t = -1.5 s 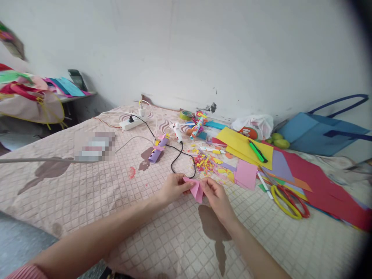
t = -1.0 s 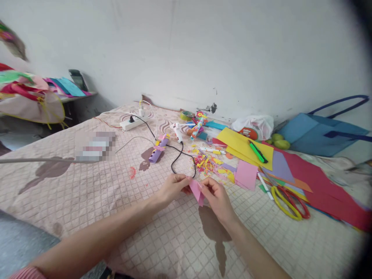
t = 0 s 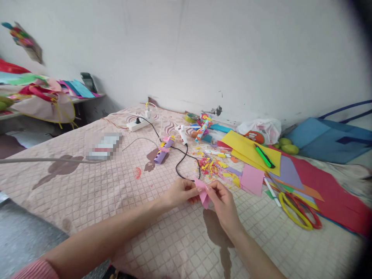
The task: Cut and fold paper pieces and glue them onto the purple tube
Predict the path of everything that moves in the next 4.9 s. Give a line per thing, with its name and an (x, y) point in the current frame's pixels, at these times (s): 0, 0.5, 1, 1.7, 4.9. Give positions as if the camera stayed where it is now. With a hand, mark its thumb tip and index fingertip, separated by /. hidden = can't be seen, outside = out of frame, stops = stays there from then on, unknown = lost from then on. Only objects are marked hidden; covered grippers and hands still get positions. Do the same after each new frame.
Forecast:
folded pink paper: (202, 192) (204, 191) (205, 191) (203, 196) (206, 178)
left hand: (205, 189)/(200, 198) (208, 198)/(201, 201) (208, 208)/(202, 203) (202, 184)/(197, 189) (204, 178)/(198, 181)

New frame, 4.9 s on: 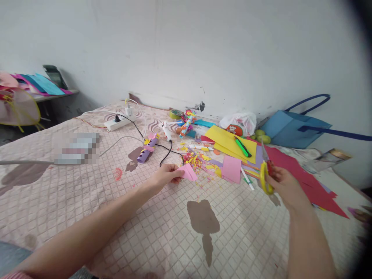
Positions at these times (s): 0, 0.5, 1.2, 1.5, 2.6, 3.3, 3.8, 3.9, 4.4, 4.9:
folded pink paper: (188, 172) (189, 175) (181, 159) (176, 151) stops
scissors with yellow and red handles: hidden (205, 180) (206, 183) (205, 190) (201, 193) stops
left hand: (186, 172)/(181, 176) (191, 179)/(185, 181) (179, 162)/(180, 164) (175, 154)/(177, 155) (178, 156)/(180, 155) stops

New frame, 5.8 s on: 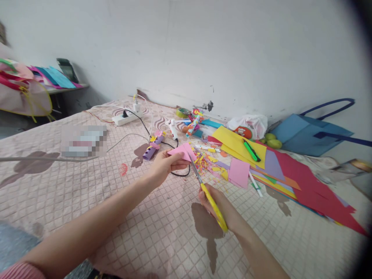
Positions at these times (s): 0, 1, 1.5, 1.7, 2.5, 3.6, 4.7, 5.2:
folded pink paper: (184, 152) (186, 157) (185, 157) (185, 157) (186, 162) (186, 174) (198, 184) (210, 185)
scissors with yellow and red handles: (210, 198) (209, 198) (209, 198) (209, 198) (208, 197) (232, 178) (238, 182) (238, 182)
left hand: (185, 155)/(186, 155) (188, 160)/(189, 160) (189, 160)/(189, 161) (189, 160)/(189, 160) (190, 163)/(191, 164) (193, 177)/(189, 181) (198, 178)/(194, 182) (204, 210)/(214, 192)
right hand: (196, 192)/(204, 201) (196, 190)/(204, 202) (196, 192)/(203, 202) (195, 192)/(202, 201) (195, 190)/(204, 203) (234, 177)/(240, 176) (199, 182)/(203, 190) (213, 178)/(211, 186)

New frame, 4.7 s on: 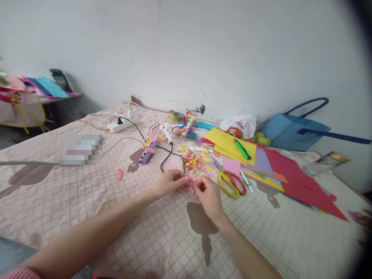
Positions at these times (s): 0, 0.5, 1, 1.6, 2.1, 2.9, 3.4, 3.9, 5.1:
folded pink paper: (191, 184) (203, 184) (200, 175) (191, 185) (192, 182) (192, 179) (190, 181) (190, 183) (189, 186)
left hand: (191, 178)/(188, 182) (196, 207)/(205, 190) (200, 194)/(202, 202) (189, 179)/(185, 175) (185, 184)/(192, 180) (191, 179)/(185, 180) (192, 182)/(187, 175) (191, 183)/(187, 175) (193, 184)/(189, 187)
right hand: (192, 182)/(196, 190) (205, 177)/(204, 185) (205, 170)/(203, 174) (200, 181)/(197, 178) (203, 182)/(196, 177) (195, 181)/(197, 178) (192, 183)/(193, 185) stops

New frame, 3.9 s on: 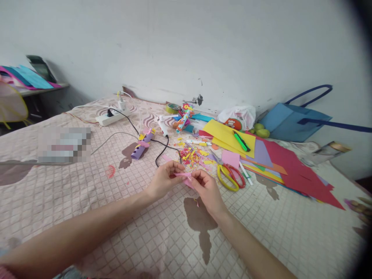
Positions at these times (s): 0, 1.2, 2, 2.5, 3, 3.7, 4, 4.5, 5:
left hand: (188, 178)/(184, 170) (190, 180)/(186, 183) (184, 165)/(183, 177) (191, 180)/(184, 188) (191, 189)/(187, 190) (191, 181)/(186, 186) (191, 182)/(186, 188) (190, 181)/(186, 190) (191, 184)/(184, 189)
right hand: (189, 178)/(190, 180) (191, 178)/(191, 182) (189, 180)/(191, 185) (192, 178)/(193, 184) (193, 177)/(195, 183) (195, 175)/(192, 182) (197, 173)/(192, 183) (192, 178)/(193, 185) (195, 175)/(196, 182)

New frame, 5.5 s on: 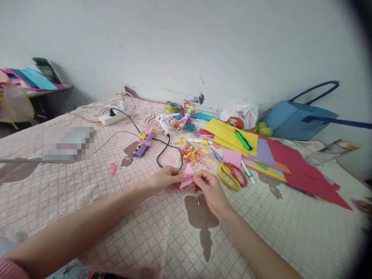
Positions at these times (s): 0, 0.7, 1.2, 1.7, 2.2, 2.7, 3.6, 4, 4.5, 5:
folded pink paper: (188, 177) (187, 177) (190, 174) (183, 179) (184, 182) (184, 180) (186, 178) (189, 175) (188, 176) (182, 185)
left hand: (190, 176)/(185, 185) (189, 179)/(184, 185) (190, 183)/(185, 189) (188, 173)/(186, 182) (188, 176)/(183, 182) (187, 168)/(186, 183) (190, 180)/(182, 185) (190, 182)/(183, 188) (188, 183)/(183, 189) (189, 173)/(181, 180)
right hand: (194, 175)/(196, 183) (192, 178)/(192, 183) (195, 174)/(197, 180) (196, 182)/(188, 178) (188, 181)/(191, 188) (190, 179)/(193, 186) (191, 178)/(192, 186) (193, 176)/(194, 183) (193, 177)/(195, 184) (194, 175)/(189, 188)

